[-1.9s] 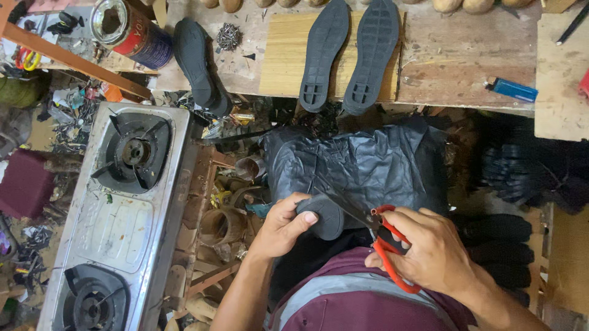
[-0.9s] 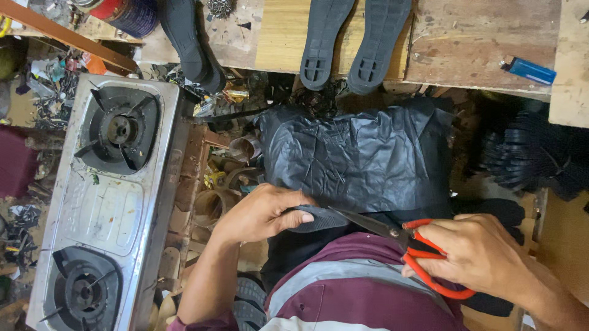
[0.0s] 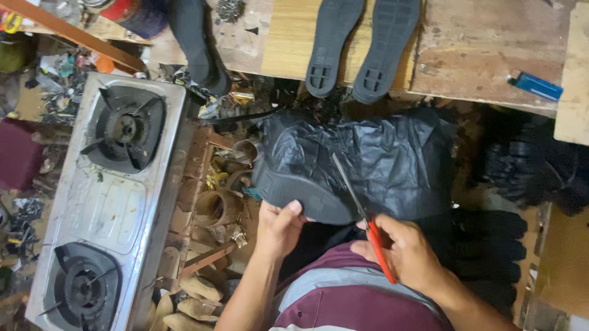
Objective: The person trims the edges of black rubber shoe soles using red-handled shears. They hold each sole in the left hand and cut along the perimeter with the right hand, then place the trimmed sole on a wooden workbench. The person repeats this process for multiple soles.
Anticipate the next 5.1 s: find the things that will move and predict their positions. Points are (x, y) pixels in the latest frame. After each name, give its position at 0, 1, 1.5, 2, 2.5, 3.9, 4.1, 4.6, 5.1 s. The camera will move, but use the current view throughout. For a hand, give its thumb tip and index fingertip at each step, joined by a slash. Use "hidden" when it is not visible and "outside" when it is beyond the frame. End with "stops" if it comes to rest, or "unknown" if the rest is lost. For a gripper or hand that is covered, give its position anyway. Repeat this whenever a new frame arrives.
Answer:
red-handled shears: (367, 221) (375, 234) (366, 237) (369, 242) (367, 245) (364, 236) (370, 231) (361, 231) (360, 229)
black rubber shoe sole: (299, 193) (289, 191) (290, 188) (296, 190) (304, 197) (333, 228) (330, 223) (301, 180) (307, 196)
left hand: (296, 204)/(299, 188) (285, 202)/(293, 183) (300, 201)/(281, 163) (307, 210)/(294, 172) (299, 203)/(304, 185) (328, 217)/(331, 196) (325, 212)/(327, 189) (287, 178)/(293, 160) (290, 185)/(299, 167)
right hand: (356, 251)/(364, 231) (369, 265)/(381, 240) (358, 267)/(371, 236) (363, 272)/(375, 241) (362, 267)/(371, 254) (362, 252)/(363, 252) (370, 254)/(362, 248) (356, 262)/(369, 245) (353, 260)/(367, 243)

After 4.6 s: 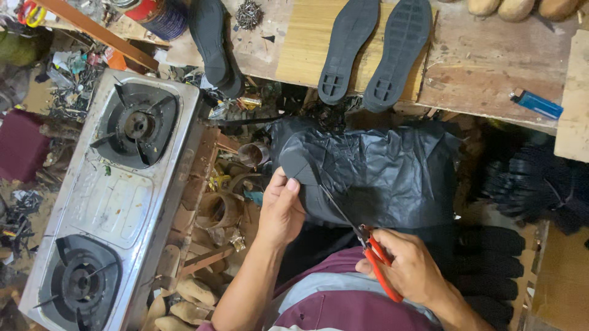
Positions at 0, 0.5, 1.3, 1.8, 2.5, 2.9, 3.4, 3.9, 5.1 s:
red-handled shears: (364, 238) (363, 236) (373, 231) (387, 240) (388, 243) (392, 239) (374, 235) (390, 243) (392, 225)
black rubber shoe sole: (307, 184) (312, 200) (318, 210) (319, 215) (318, 226) (319, 217) (327, 218) (316, 212) (304, 254)
left hand: (294, 181)/(301, 164) (296, 188)/(305, 172) (308, 209)/(316, 194) (304, 216)/(315, 201) (304, 229)/(317, 211) (300, 222)/(309, 206) (314, 219)/(317, 203) (299, 216)/(307, 193) (309, 196)/(342, 229)
right hand: (357, 268)/(371, 252) (355, 266)/(369, 250) (359, 268)/(378, 237) (377, 276)/(400, 249) (383, 282)/(400, 242) (389, 277)/(405, 249) (360, 275)/(382, 234) (382, 283)/(405, 255) (396, 255)/(412, 223)

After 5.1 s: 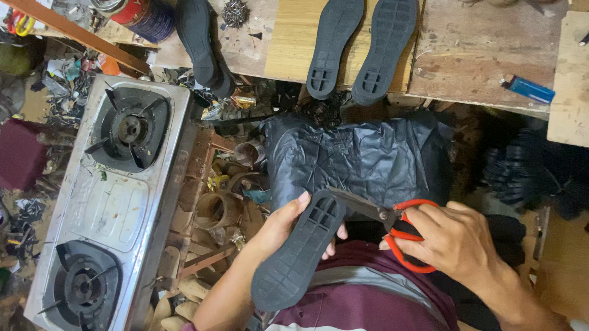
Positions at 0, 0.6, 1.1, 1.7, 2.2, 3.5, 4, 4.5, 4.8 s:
red-handled shears: (387, 217) (393, 220) (366, 220) (369, 226) (389, 214) (375, 218) (373, 215) (379, 214) (369, 221)
black rubber shoe sole: (300, 250) (294, 257) (324, 220) (326, 222) (288, 94) (333, 34) stops
black rubber shoe sole: (196, 38) (196, 38) (196, 38) (196, 38) (196, 38) (196, 38) (175, 25) (319, 172) (319, 169)
left hand: (303, 192)/(338, 223) (306, 198)/(337, 224) (289, 197)/(312, 165) (298, 207)/(315, 171) (294, 131)/(246, 111) (273, 64)/(250, 47) (160, 52)/(172, 51) (335, 198)/(335, 181) (314, 191)/(317, 165)
right hand: (392, 248)/(407, 214) (398, 254)/(410, 218) (352, 246)/(379, 226) (357, 250)/(379, 235) (380, 230)/(393, 228) (371, 233)/(385, 217) (370, 232)/(385, 218) (360, 240)/(372, 211) (357, 237)/(378, 234)

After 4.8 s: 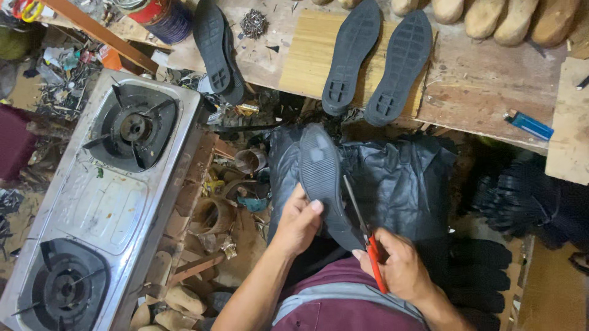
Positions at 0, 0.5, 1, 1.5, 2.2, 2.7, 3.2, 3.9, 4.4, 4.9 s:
red-handled shears: (368, 239) (369, 238) (361, 244) (364, 248) (364, 244) (367, 249) (371, 246) (378, 250) (393, 267) (385, 264)
black rubber shoe sole: (325, 184) (312, 200) (319, 210) (321, 214) (329, 222) (330, 223) (325, 225) (324, 227) (315, 237) (318, 247)
left hand: (318, 205)/(321, 179) (308, 207)/(301, 179) (318, 219)/(313, 187) (315, 218)/(315, 191) (318, 224)/(322, 203) (320, 224)/(324, 204) (318, 229)/(323, 211) (313, 230)/(317, 222) (303, 240)/(306, 231) (307, 250)/(307, 239)
right hand: (355, 253)/(376, 252) (356, 268)/(375, 232) (346, 273)/(368, 244) (350, 278)/(373, 255) (348, 279)/(371, 250) (352, 280)/(380, 264) (355, 282)/(382, 261) (364, 291)/(385, 257) (388, 308)/(404, 276) (384, 302)/(393, 262)

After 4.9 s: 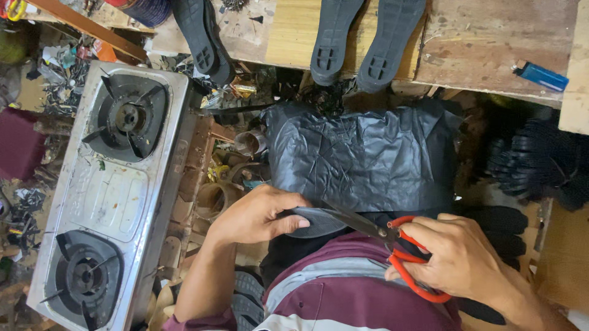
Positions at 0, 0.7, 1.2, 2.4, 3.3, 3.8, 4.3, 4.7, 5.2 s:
red-handled shears: (387, 235) (386, 247) (382, 233) (373, 228) (372, 236) (371, 233) (371, 233) (372, 233) (373, 240)
black rubber shoe sole: (315, 222) (323, 236) (336, 235) (295, 181) (288, 183) (287, 182) (297, 189) (304, 193) (318, 189)
left hand: (306, 227)/(307, 215) (310, 241)/(311, 226) (324, 244)/(330, 227) (303, 196)/(291, 164) (299, 197)/(291, 171) (298, 200)/(292, 170) (309, 209)/(310, 190) (314, 216)/(316, 194) (296, 185)/(306, 161)
right hand: (388, 273)/(396, 233) (391, 290)/(406, 256) (376, 271)/(392, 247) (365, 263)/(380, 235) (363, 269)/(384, 255) (363, 265)/(381, 247) (364, 268)/(380, 239) (365, 267)/(380, 237) (361, 252)/(384, 251)

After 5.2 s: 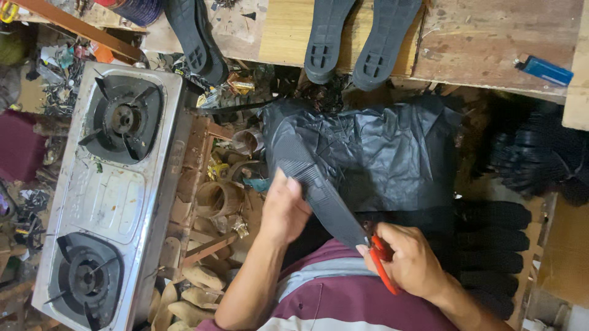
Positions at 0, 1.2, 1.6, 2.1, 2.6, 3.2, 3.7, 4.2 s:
red-handled shears: (372, 239) (370, 226) (386, 232) (370, 228) (383, 238) (389, 239) (390, 216) (375, 225)
black rubber shoe sole: (315, 188) (320, 206) (314, 211) (318, 213) (315, 220) (317, 223) (218, 94) (298, 180)
left hand: (292, 185)/(303, 160) (315, 212)/(320, 181) (304, 221)/(315, 188) (311, 222)/(319, 190) (308, 232)/(323, 198) (309, 235)/(323, 202) (258, 191)/(245, 161) (307, 203)/(303, 173)
right hand: (360, 251)/(383, 250) (355, 264)/(383, 230) (380, 271)/(401, 237) (360, 273)/(375, 223) (384, 278)/(404, 246) (391, 277)/(411, 255) (387, 245)/(400, 233) (362, 258)/(380, 218)

